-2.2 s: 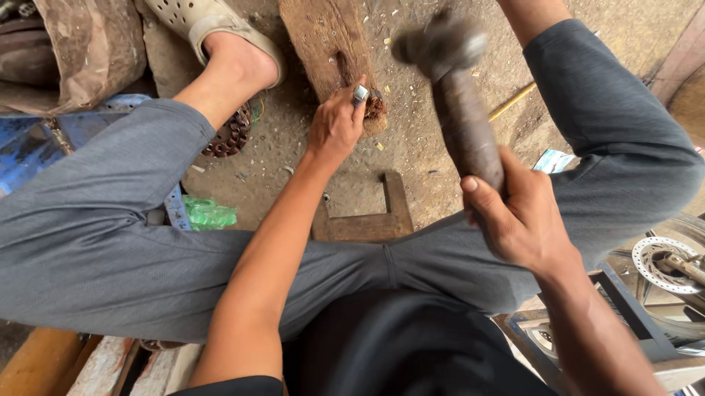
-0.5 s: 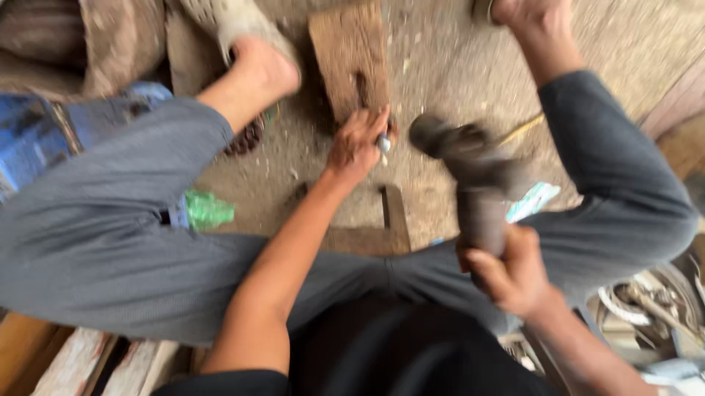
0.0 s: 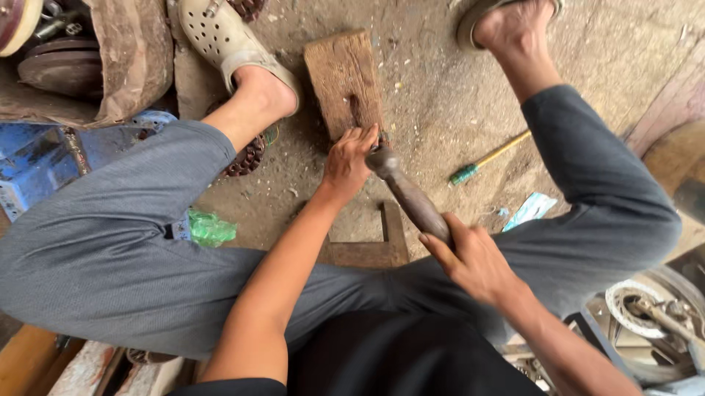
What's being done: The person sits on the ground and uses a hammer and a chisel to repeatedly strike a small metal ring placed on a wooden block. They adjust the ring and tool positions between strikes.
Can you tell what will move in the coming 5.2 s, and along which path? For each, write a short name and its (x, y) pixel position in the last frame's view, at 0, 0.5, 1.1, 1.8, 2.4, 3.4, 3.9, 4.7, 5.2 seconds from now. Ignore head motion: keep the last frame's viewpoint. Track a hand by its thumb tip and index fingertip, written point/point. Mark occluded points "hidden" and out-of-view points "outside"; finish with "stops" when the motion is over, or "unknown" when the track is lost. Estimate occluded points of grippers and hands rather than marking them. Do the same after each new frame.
ball-peen hammer: (410, 198) (499, 218) (579, 258) (574, 256) (479, 216) (437, 176) (410, 193) (510, 228) (538, 210)
blue-handled chisel: (366, 141) (356, 121) (336, 94) (352, 126) (365, 146) (367, 157) (358, 144) (344, 124) (344, 113)
metal ring with copper windings: (379, 143) (367, 152) (367, 152) (364, 150) (374, 147) (370, 142) (364, 145) (356, 151) (356, 151)
left hand: (377, 145)/(375, 122) (371, 133)/(370, 124) (353, 112)/(353, 105) (362, 143)/(364, 134) (368, 155)/(374, 132) (360, 160)/(383, 149) (364, 164)/(379, 148) (358, 141)/(359, 138) (349, 129)/(351, 122)
right hand: (434, 248)/(446, 237) (499, 255)/(497, 260) (575, 283)/(546, 283) (573, 280)/(545, 282) (484, 257)/(488, 255) (437, 223)/(443, 218) (434, 229)/(448, 224) (505, 256)/(495, 259) (523, 228)/(516, 236)

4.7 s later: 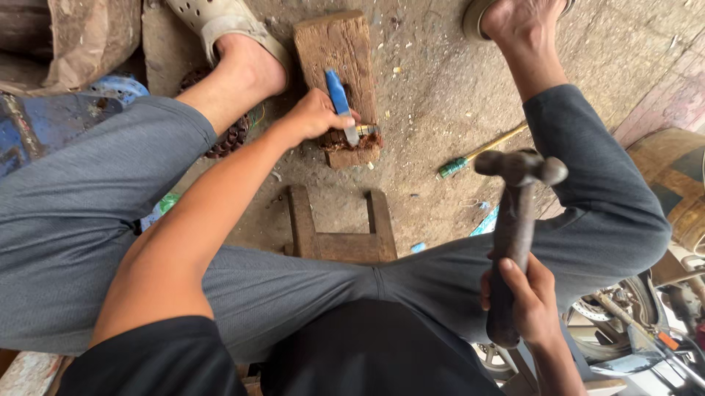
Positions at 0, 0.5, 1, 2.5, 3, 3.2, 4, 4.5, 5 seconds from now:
ball-peen hammer: (513, 231) (541, 215) (418, 73) (425, 96) stops
blue-handled chisel: (339, 105) (343, 92) (359, 141) (383, 138) (379, 143) (371, 141) (364, 144) (360, 145) (380, 174)
left hand: (354, 125)/(355, 121) (347, 111)/(349, 103) (352, 148)/(352, 140) (349, 135)/(352, 120) (337, 139)/(336, 120) (338, 140)/(338, 122) (338, 142)/(337, 121) (339, 137)/(338, 113) (339, 138)/(332, 107)
right hand: (507, 261)/(494, 261) (526, 232)/(516, 238) (412, 98)/(423, 88) (405, 137)/(382, 132) (398, 139)/(398, 155) (380, 134)/(385, 147) (352, 112)/(354, 120) (367, 130)/(361, 130) (386, 184)/(377, 171)

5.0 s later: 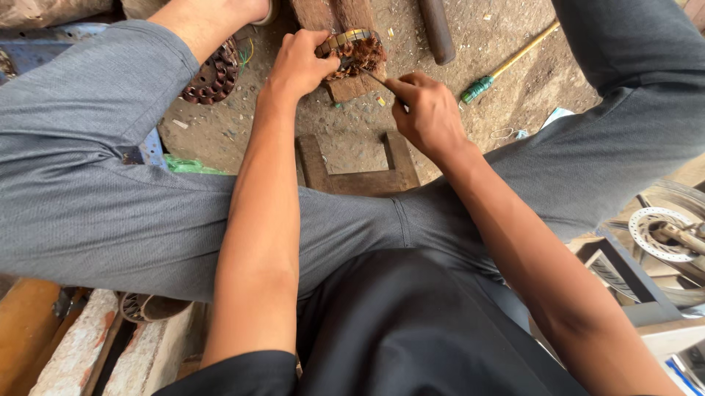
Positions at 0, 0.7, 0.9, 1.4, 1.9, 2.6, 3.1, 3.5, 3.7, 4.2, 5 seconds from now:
ball-peen hammer: (434, 20) (434, 20) (434, 20) (434, 20) (434, 20) (434, 20) (434, 20) (434, 20) (427, 0) outside (433, 74)
blue-handled chisel: (390, 87) (368, 78) (363, 73) (355, 63) hidden hidden hidden (348, 70) (345, 77) (348, 67) (350, 54)
metal ring with copper windings: (355, 53) (354, 51) (355, 52) (355, 51) (348, 55) hidden hidden hidden (368, 61) stops
left hand: (339, 58)/(327, 25) (342, 60)/(332, 28) (346, 58)/(335, 24) (345, 58)/(337, 28) (340, 71)/(343, 18) (368, 52)/(343, 58) (346, 66)/(338, 67) (351, 72)/(356, 60) (331, 72)/(366, 50) (343, 68)/(371, 46) (357, 56)/(363, 45)
right hand: (399, 98)/(386, 84) (384, 97)/(363, 70) (384, 101)/(365, 70) (372, 93)/(362, 69) (369, 38)/(359, 27) (348, 30)/(350, 24) (345, 53)/(352, 45) (341, 35)/(350, 20) outside outside/(452, 18) (471, 153)/(479, 143)

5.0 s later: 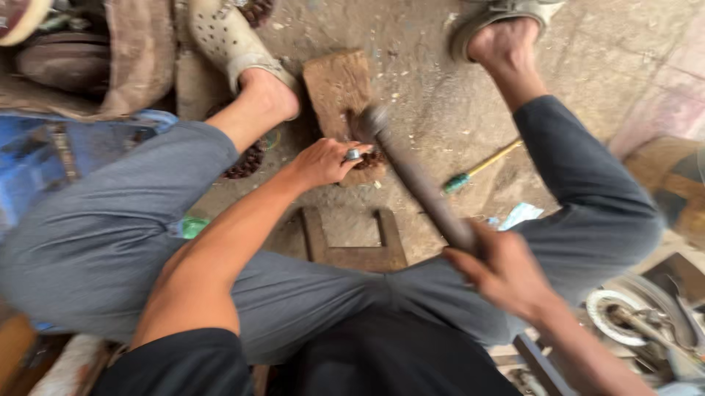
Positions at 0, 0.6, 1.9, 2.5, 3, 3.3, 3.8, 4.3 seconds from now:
ball-peen hammer: (419, 181) (401, 196) (401, 200) (482, 214) (496, 226) (482, 223) (481, 242) (423, 227)
blue-handled chisel: (352, 155) hidden hidden (368, 152) (340, 147) (340, 177) (347, 172) (358, 169)
left hand: (359, 158)/(364, 149) (356, 164)/(358, 152) (360, 169)/(355, 161) (365, 162)/(364, 149) (362, 160)/(351, 154) (362, 179)/(370, 152) (359, 173)/(356, 152) (361, 171)/(361, 144)
right hand: (447, 257)/(453, 247) (440, 258)/(450, 245) (442, 259)/(451, 247) (484, 279)/(485, 278) (486, 286)/(485, 287) (476, 286)/(479, 283) (464, 312)/(458, 274) (441, 258)/(449, 230)

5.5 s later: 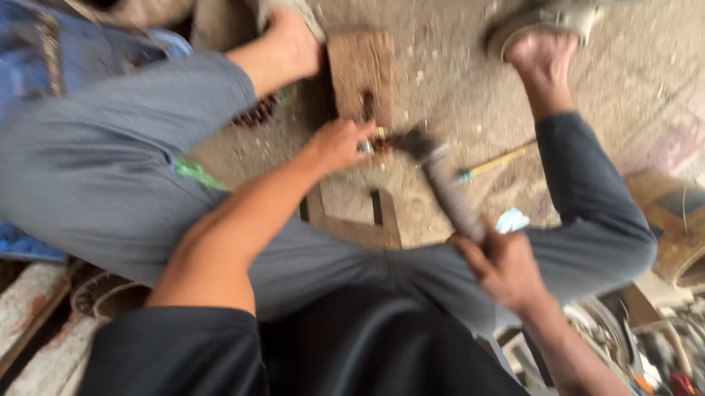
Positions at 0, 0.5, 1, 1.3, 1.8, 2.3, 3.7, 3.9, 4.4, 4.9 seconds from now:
ball-peen hammer: (449, 192) (561, 217) (453, 104) (437, 109) stops
blue-handled chisel: (365, 145) (364, 101) (339, 108) (336, 127) (340, 131) (330, 75) (376, 143) (397, 165) (412, 128) (393, 110)
metal ring with copper windings: (379, 141) (369, 141) (369, 141) (369, 141) (372, 144) (379, 91) (384, 92) (384, 92) (384, 92) (378, 92)
wooden block: (362, 86) (362, 86) (362, 86) (362, 86) (359, 99) (388, 45) stops
left hand: (372, 155)/(372, 124) (375, 110)/(356, 106) (345, 118)/(327, 120) (345, 138)/(331, 126) (352, 145)/(340, 135) (351, 74)/(345, 67) (387, 153)/(372, 142) (383, 161)/(376, 159) (348, 99)/(347, 67) (346, 108)/(355, 61)
right hand: (459, 238)/(471, 239) (535, 244)/(529, 258) (447, 131)/(460, 127) (380, 172)/(369, 177) (365, 170)/(359, 162) (389, 137)/(383, 131) (406, 184)/(429, 134) (399, 179)/(405, 157) (414, 141)/(421, 135) (395, 122)/(397, 114)

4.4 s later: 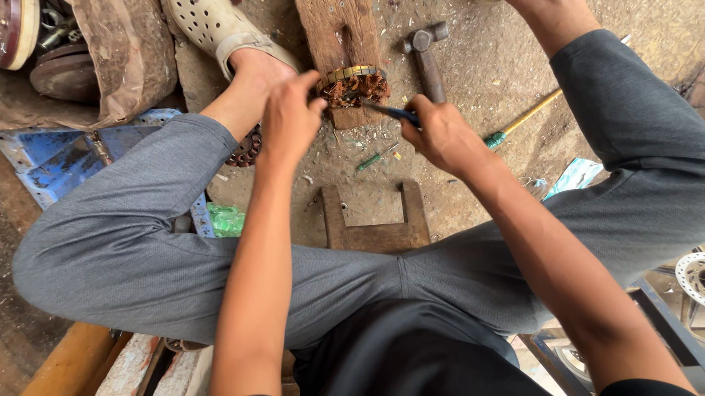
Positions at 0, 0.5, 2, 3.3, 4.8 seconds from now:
ball-peen hammer: (430, 73) (430, 73) (432, 84) (408, 111) (486, 3)
blue-handled chisel: (397, 113) (370, 102) (344, 112) (349, 87) (360, 149)
left hand: (326, 106)/(315, 75) (335, 112)/(327, 64) (355, 102)/(348, 69) (360, 96)/(349, 64) (349, 95)/(346, 65)
right hand: (402, 126)/(410, 116) (375, 114)/(376, 105) (421, 99)/(460, 81) (438, 156)/(460, 129) (494, 63)/(503, 65)

